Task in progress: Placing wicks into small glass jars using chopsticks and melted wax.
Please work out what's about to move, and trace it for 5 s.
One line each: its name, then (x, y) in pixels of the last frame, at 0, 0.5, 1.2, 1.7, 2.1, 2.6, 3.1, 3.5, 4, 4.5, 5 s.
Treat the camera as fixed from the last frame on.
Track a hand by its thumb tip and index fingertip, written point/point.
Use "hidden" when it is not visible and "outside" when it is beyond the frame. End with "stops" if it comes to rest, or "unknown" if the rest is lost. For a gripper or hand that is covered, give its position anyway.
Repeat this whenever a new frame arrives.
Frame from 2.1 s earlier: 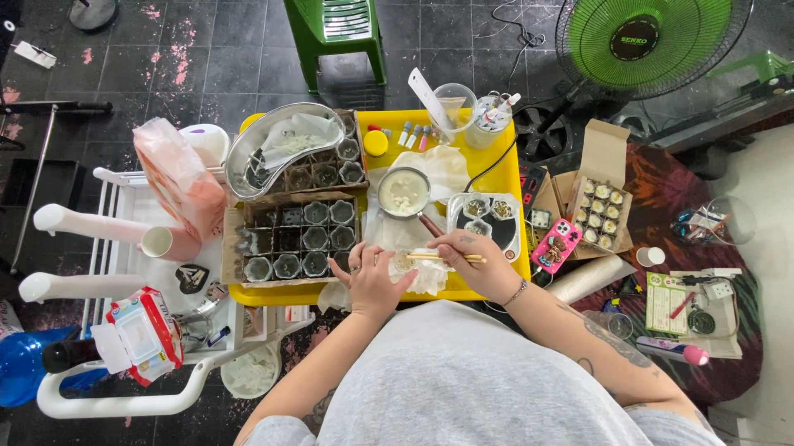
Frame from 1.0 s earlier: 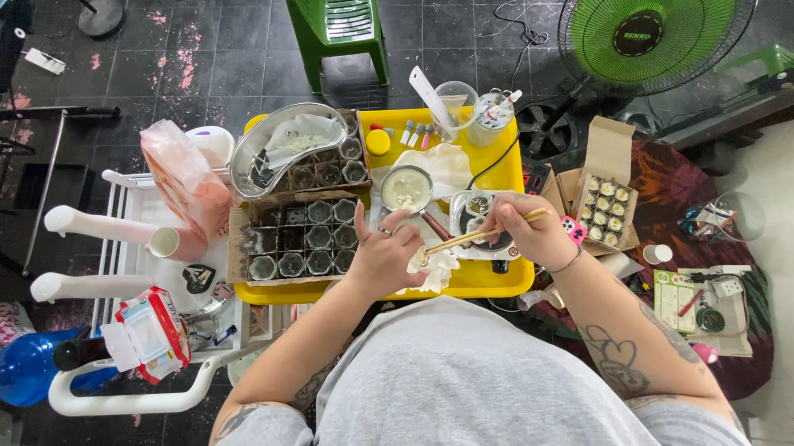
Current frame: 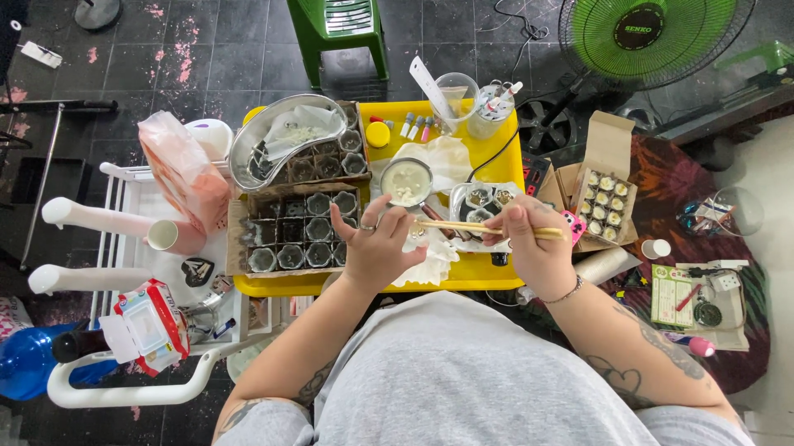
wooden chopsticks: (486, 229) (487, 234) (486, 237) (485, 240) (481, 272) (477, 283) (492, 275) (494, 278) (485, 282) (482, 274) (481, 283)
right hand: (512, 206)/(493, 227) (503, 220)/(489, 235) (502, 217)/(488, 236) (503, 218)/(488, 235) (476, 287)/(485, 283) (470, 322)/(485, 304) (487, 302)/(496, 289) (490, 298)/(498, 291) (474, 315)/(488, 300) (475, 291)/(484, 285) (469, 315)/(488, 302)

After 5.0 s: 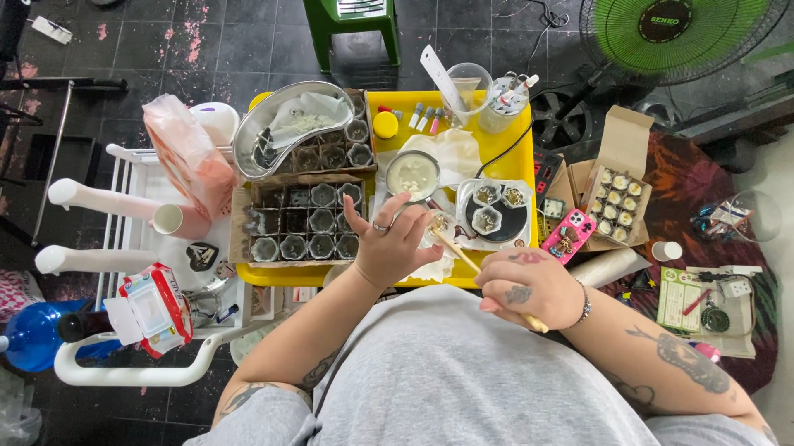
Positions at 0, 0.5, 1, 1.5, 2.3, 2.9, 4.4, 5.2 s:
wooden chopsticks: (488, 278) (498, 273) (493, 274) (496, 269) (487, 279) (481, 276) (498, 277) (501, 242)
small hexagonal glass jar: (435, 224) (435, 226) (433, 225) (429, 225) (429, 227) (415, 231) (425, 221) (456, 190)
left hand: (444, 240)/(424, 218) (441, 237)/(422, 220) (441, 238)/(423, 220) (437, 239)/(420, 219) (434, 240)/(417, 221) (420, 245)/(410, 224) (434, 237)/(414, 210) (473, 203)/(441, 183)
right hand: (474, 309)/(494, 297) (486, 301)/(496, 288) (482, 305)/(494, 289) (488, 289)/(500, 282) (472, 298)/(485, 292) (482, 288)/(492, 289) (503, 290)/(508, 289) (492, 242)/(495, 250)

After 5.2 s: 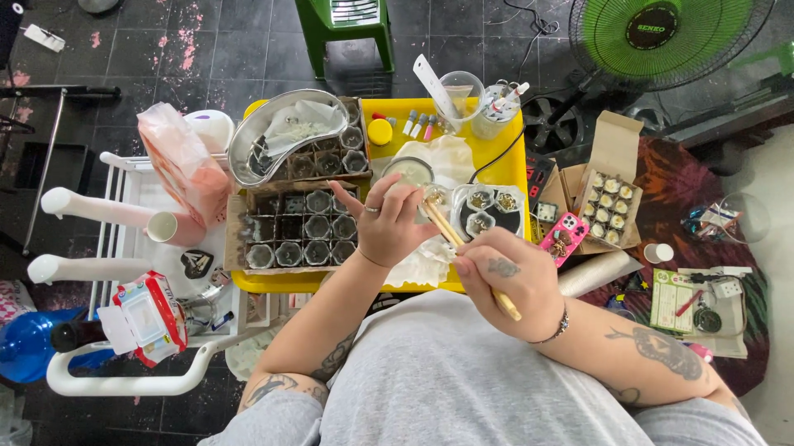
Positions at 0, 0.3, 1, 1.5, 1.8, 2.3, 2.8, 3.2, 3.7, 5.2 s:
wooden chopsticks: (469, 256) (465, 257) (457, 286) (457, 287) (449, 292) (489, 267) (484, 263) (497, 254) (486, 271) (465, 196)
small hexagonal glass jar: (433, 202) (433, 202) (432, 206) (431, 208) (430, 210) (430, 217) (433, 223) (431, 223) (432, 222) (443, 258)
left hand: (449, 215)/(418, 195) (439, 207)/(419, 195) (444, 219)/(419, 200) (445, 223)/(416, 202) (442, 223)/(415, 203) (442, 235)/(416, 208) (447, 245)/(424, 212) (444, 238)/(422, 213) (443, 237)/(421, 211) (432, 279)/(441, 248)
right hand: (460, 257)/(463, 265) (450, 268)/(459, 264) (432, 322)/(468, 318) (431, 332)/(463, 323) (422, 336)/(460, 329) (476, 289)/(492, 279) (472, 281)/(481, 274) (482, 265)/(491, 264) (471, 287)/(482, 284) (441, 170)/(460, 191)

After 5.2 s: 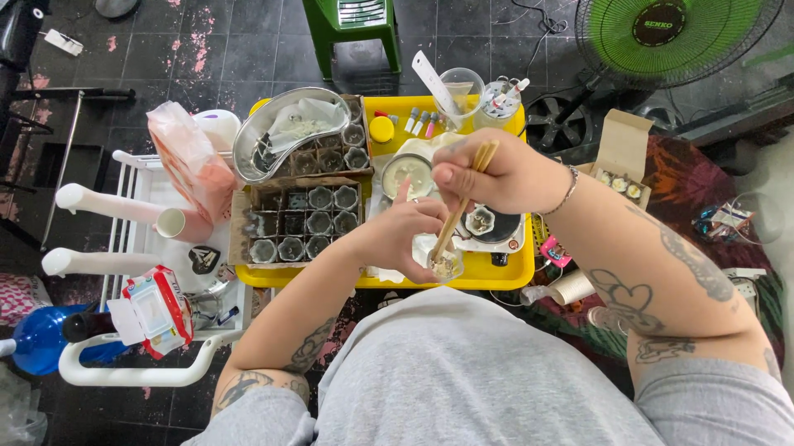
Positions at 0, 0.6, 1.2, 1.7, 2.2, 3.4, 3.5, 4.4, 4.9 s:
wooden chopsticks: (463, 202) (468, 190) (465, 216) (450, 213) (473, 194) (495, 209) (495, 204) (477, 236) (476, 229)
small hexagonal glass jar: (444, 263) (442, 264) (444, 266) (443, 269) (438, 254) (424, 237) (424, 238) (401, 246) (401, 246)
left hand: (433, 284)/(442, 253) (429, 284)/(432, 254) (433, 286)/(438, 254) (435, 288)/(441, 259) (432, 273)/(428, 242) (427, 261)/(416, 231) (428, 259)/(414, 229) (404, 259)/(395, 227) (401, 263)/(391, 228)
right hand: (438, 176)/(458, 197) (441, 143)/(458, 183) (438, 190)/(457, 214) (413, 190)/(429, 205) (448, 155)/(467, 190) (497, 165)/(495, 199) (506, 161)/(496, 190) (506, 204)/(488, 225) (510, 203)/(494, 221)

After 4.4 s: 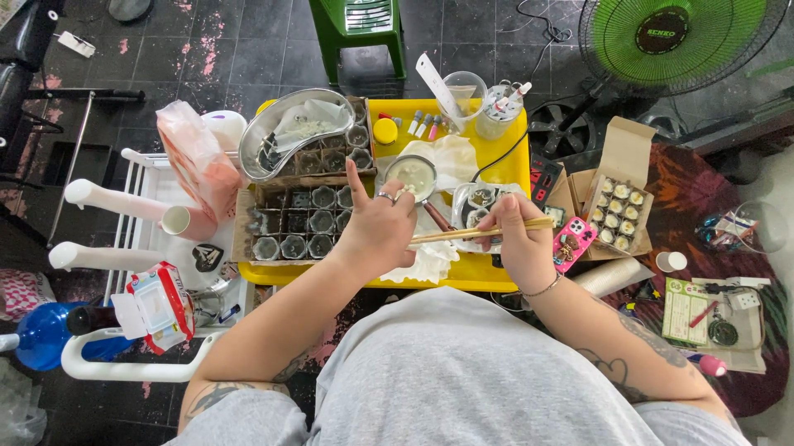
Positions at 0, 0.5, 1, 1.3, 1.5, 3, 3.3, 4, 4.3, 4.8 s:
wooden chopsticks: (481, 232) (480, 225) (489, 212) (483, 216) (481, 221) (491, 258) (576, 261) (581, 239) (579, 235) (569, 234)
small hexagonal glass jar: (406, 242) (405, 242) (405, 242) (404, 243) (406, 243) (429, 229) (485, 236) (510, 236) stops
left hand: (408, 255)/(400, 223) (406, 259)/(396, 223) (407, 262)/(396, 224) (409, 262)/(394, 222) (409, 262)/(395, 225) (440, 239)/(424, 216) (493, 252)/(482, 227) (515, 247)/(511, 220) stops
right hand: (511, 200)/(492, 221) (515, 199)/(498, 218) (530, 173)/(514, 196) (517, 186)/(499, 210) (507, 188)/(490, 212) (484, 268)/(494, 267) (588, 247)/(582, 265) (582, 225)/(576, 236) (577, 222)/(574, 232) (565, 222)/(563, 229)

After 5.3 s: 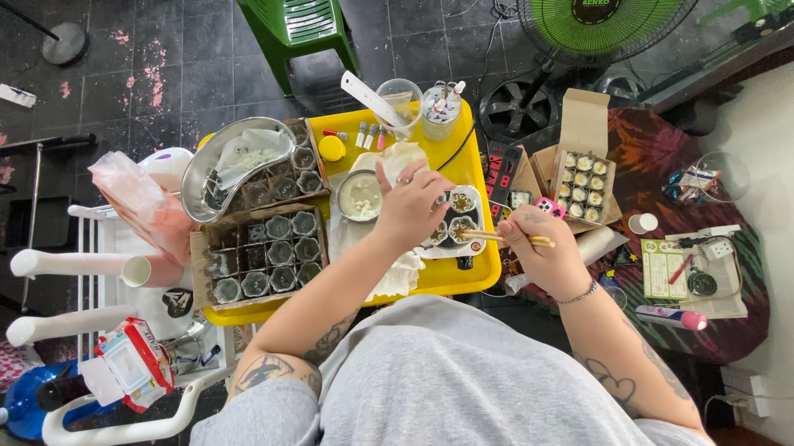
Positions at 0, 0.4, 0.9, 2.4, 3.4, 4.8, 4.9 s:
wooden chopsticks: (506, 238) (508, 239) (509, 240) (502, 237) (501, 240) (409, 256) (413, 254)
small hexagonal glass jar: (462, 201) (464, 201) (465, 202) (366, 272) (364, 276) (383, 273) (384, 274)
left hand: (446, 208)/(450, 192) (452, 214)/(466, 193) (448, 205)/(461, 193) (362, 288)/(352, 265) (367, 291)/(355, 269) (388, 287)/(377, 265) (387, 288)/(378, 265)
right hand: (501, 225)/(502, 232) (500, 230)/(503, 233) (501, 231)/(503, 236) (498, 220)/(500, 235) (494, 227)/(498, 233) (406, 235)/(412, 256) (414, 230)/(417, 252)

